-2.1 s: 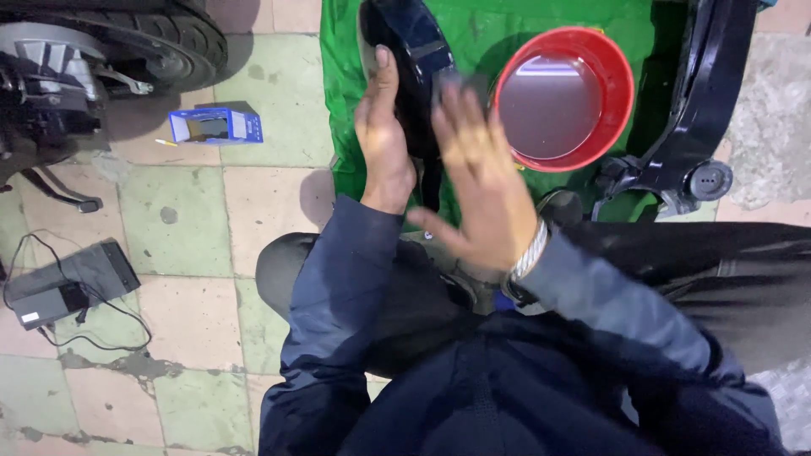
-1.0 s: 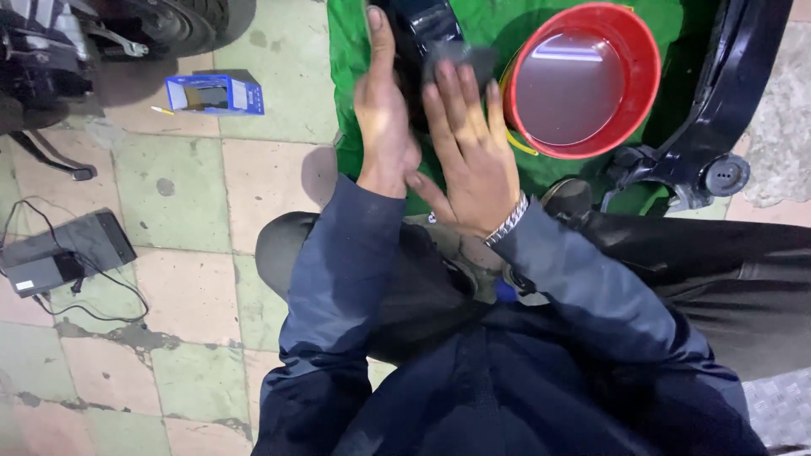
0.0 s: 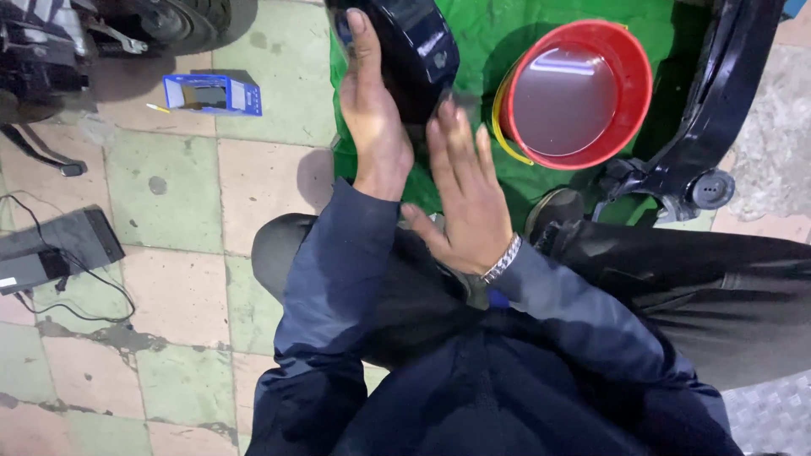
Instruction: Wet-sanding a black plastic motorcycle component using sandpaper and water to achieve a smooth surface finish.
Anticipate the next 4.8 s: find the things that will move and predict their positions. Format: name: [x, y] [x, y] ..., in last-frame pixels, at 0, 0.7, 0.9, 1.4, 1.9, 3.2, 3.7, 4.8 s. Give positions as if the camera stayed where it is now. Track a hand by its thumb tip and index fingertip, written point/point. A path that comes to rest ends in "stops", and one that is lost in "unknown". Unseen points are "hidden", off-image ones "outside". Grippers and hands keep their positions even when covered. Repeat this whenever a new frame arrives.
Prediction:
glossy black round plastic cover: [408, 53] [381, 37] [388, 28] [386, 30] [394, 35] [412, 42] [423, 34] [418, 46]
grey sandpaper piece: [459, 111] [464, 83] [474, 68] [475, 61] [474, 49] [457, 102] [483, 38] [450, 82]
left hand: [354, 36]/[392, 21] [383, 50]/[385, 76] [388, 48]/[389, 75] [390, 54]/[388, 80] [378, 49]/[386, 82] [365, 33]/[412, 32] [386, 29]/[429, 31] [389, 37]/[413, 52]
right hand: [402, 202]/[432, 121] [434, 155]/[482, 70] [436, 152]/[489, 58] [438, 158]/[484, 62] [422, 159]/[477, 65] [406, 211]/[418, 116] [412, 156]/[436, 69] [413, 206]/[414, 113]

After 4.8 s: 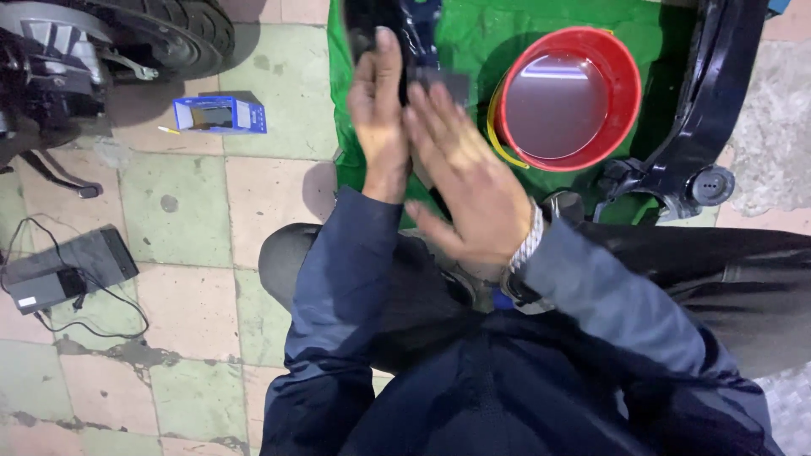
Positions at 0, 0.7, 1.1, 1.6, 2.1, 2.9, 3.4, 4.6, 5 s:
glossy black round plastic cover: [412, 57] [428, 80] [438, 86] [433, 90] [442, 95] [439, 113] [422, 115] [448, 96] [444, 95]
grey sandpaper piece: [444, 91] [464, 185] [465, 210] [460, 185] [467, 143] [459, 163] [452, 198] [469, 139] [463, 161]
left hand: [383, 49]/[408, 62] [401, 59]/[426, 58] [404, 69]/[429, 59] [397, 68]/[431, 74] [401, 71]/[435, 72] [390, 68]/[418, 71] [377, 67]/[406, 83] [408, 68]/[440, 97] [411, 67]/[438, 98]
right hand: [411, 212]/[409, 122] [456, 187]/[465, 168] [461, 203]/[472, 188] [462, 179]/[463, 172] [457, 148]/[462, 137] [452, 166]/[452, 151] [449, 194]/[451, 170] [466, 138]/[470, 143] [464, 153]/[473, 160]

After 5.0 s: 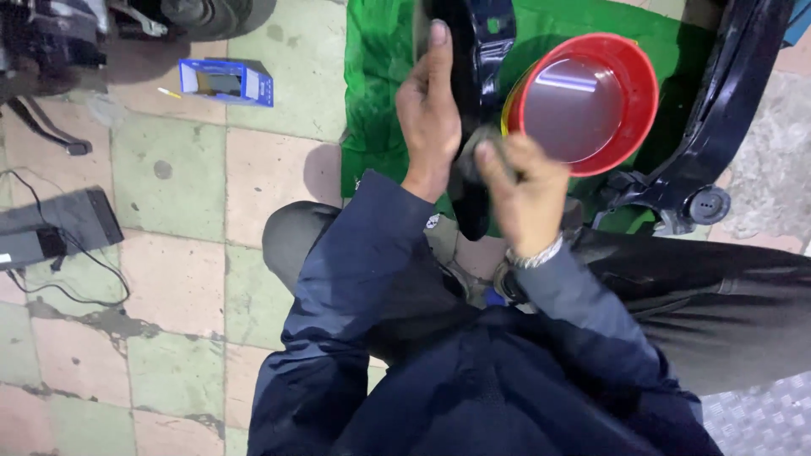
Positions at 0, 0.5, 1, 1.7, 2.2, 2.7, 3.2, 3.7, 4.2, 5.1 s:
glossy black round plastic cover: [475, 82] [491, 70] [489, 68] [537, 66] [551, 78] [551, 80] [557, 81] [533, 80] [511, 67] [479, 78]
grey sandpaper piece: [484, 155] [507, 111] [507, 139] [548, 121] [571, 142] [560, 149] [577, 155] [580, 98] [541, 117] [500, 172]
left hand: [447, 48]/[467, 86] [465, 46]/[484, 72] [465, 46]/[484, 75] [519, 66]/[509, 103] [534, 84]/[526, 113] [542, 93]/[507, 125] [543, 92]/[511, 125] [525, 82]/[500, 119] [501, 72]/[491, 108] [458, 59]/[482, 65]
right hand: [487, 147]/[494, 155] [513, 107]/[513, 126] [498, 130]/[501, 139] [543, 115]/[554, 95] [559, 139]/[564, 120] [546, 151]/[555, 124] [562, 151]/[561, 124] [590, 82]/[563, 105] [550, 94]/[540, 103] [496, 156]/[498, 155]

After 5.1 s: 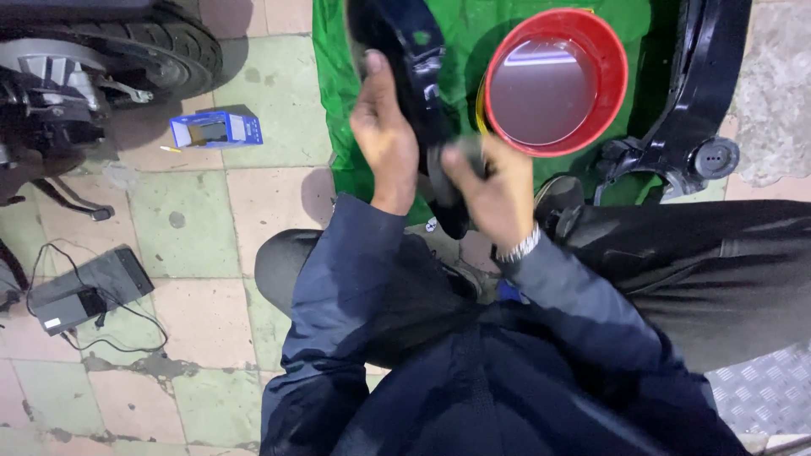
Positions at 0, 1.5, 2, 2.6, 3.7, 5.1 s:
glossy black round plastic cover: [412, 82] [391, 110] [395, 113] [404, 122] [407, 121] [465, 71]
grey sandpaper piece: [456, 165] [448, 202] [439, 184] [444, 122] [448, 141] [541, 91]
left hand: [385, 70]/[415, 70] [333, 58]/[375, 68] [351, 66]/[369, 83] [390, 69]/[392, 101] [384, 66]/[386, 80] [501, 72]/[473, 59]
right hand: [448, 150]/[451, 149] [435, 183]/[446, 188] [429, 176]/[436, 169] [434, 121]/[447, 102] [441, 135]/[448, 151] [545, 90]/[548, 79]

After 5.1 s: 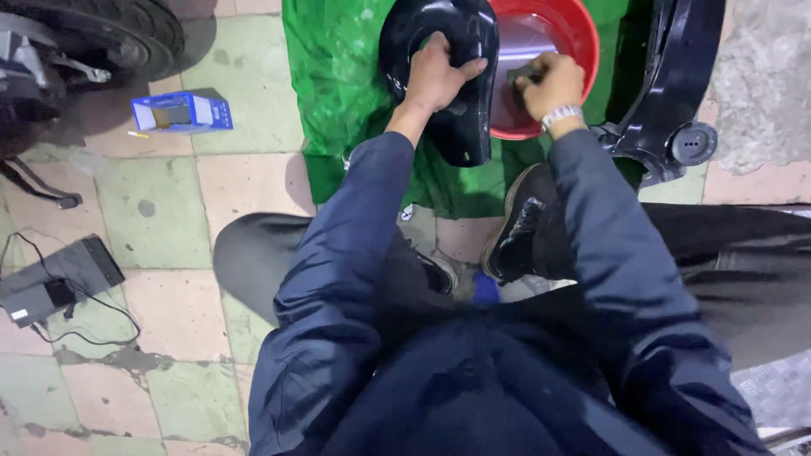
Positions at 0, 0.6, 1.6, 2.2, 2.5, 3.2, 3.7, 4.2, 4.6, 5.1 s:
glossy black round plastic cover: [446, 66] [452, 49] [517, 42] [495, 64] [475, 69] [474, 75] stops
grey sandpaper piece: [523, 84] [530, 66] [542, 127] [537, 91] [510, 120] [503, 139] [511, 121] [505, 132] [520, 96] [517, 97]
left hand: [481, 65]/[453, 53] [494, 57]/[456, 56] [554, 52]/[530, 26] [500, 105]/[499, 73] [492, 94]/[487, 74] [491, 94]/[484, 78] [490, 96]/[482, 81] stops
right hand: [527, 83]/[530, 72] [519, 75]/[541, 40] [541, 140]/[551, 117] [476, 146]/[522, 98] [456, 165]/[502, 117] [459, 181]/[493, 136] [462, 173]/[497, 124] [466, 172]/[499, 124] [489, 153]/[513, 95] [488, 153]/[509, 97]

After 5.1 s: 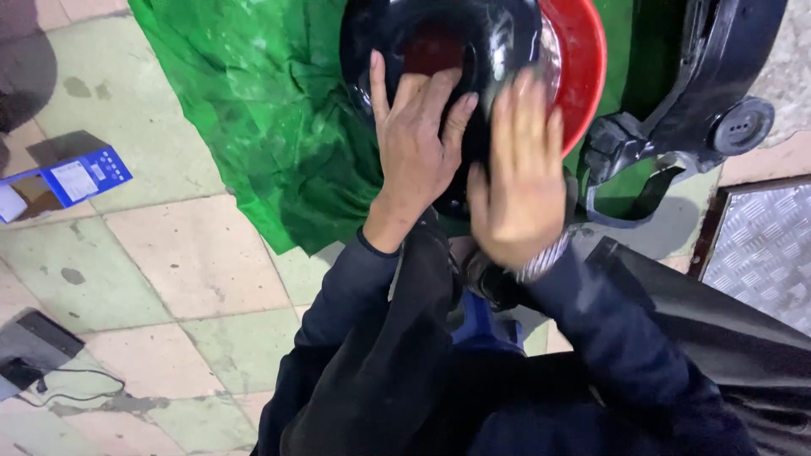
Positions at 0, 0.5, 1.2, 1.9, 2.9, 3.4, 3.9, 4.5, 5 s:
glossy black round plastic cover: [441, 63] [435, 72] [446, 67] [448, 60] [456, 68] [456, 63] [462, 70] [458, 67] [457, 63]
grey sandpaper piece: [517, 84] [504, 39] [508, 80] [493, 57] [494, 33] outside outside [550, 43] [540, 68]
left hand: [472, 94]/[459, 69] [472, 96]/[457, 68] [489, 134]/[464, 67] [497, 136]/[461, 75] [513, 144]/[462, 82] [512, 143]/[476, 86] [514, 145]/[475, 85] [510, 141]/[474, 86] [498, 126]/[473, 82]
right hand: [478, 167]/[503, 92] [479, 123]/[505, 38] [472, 148]/[494, 69] [469, 134]/[472, 50] [492, 123]/[476, 29] [480, 59]/outside [529, 31]/outside [532, 114]/[561, 2] [488, 156]/[553, 59]

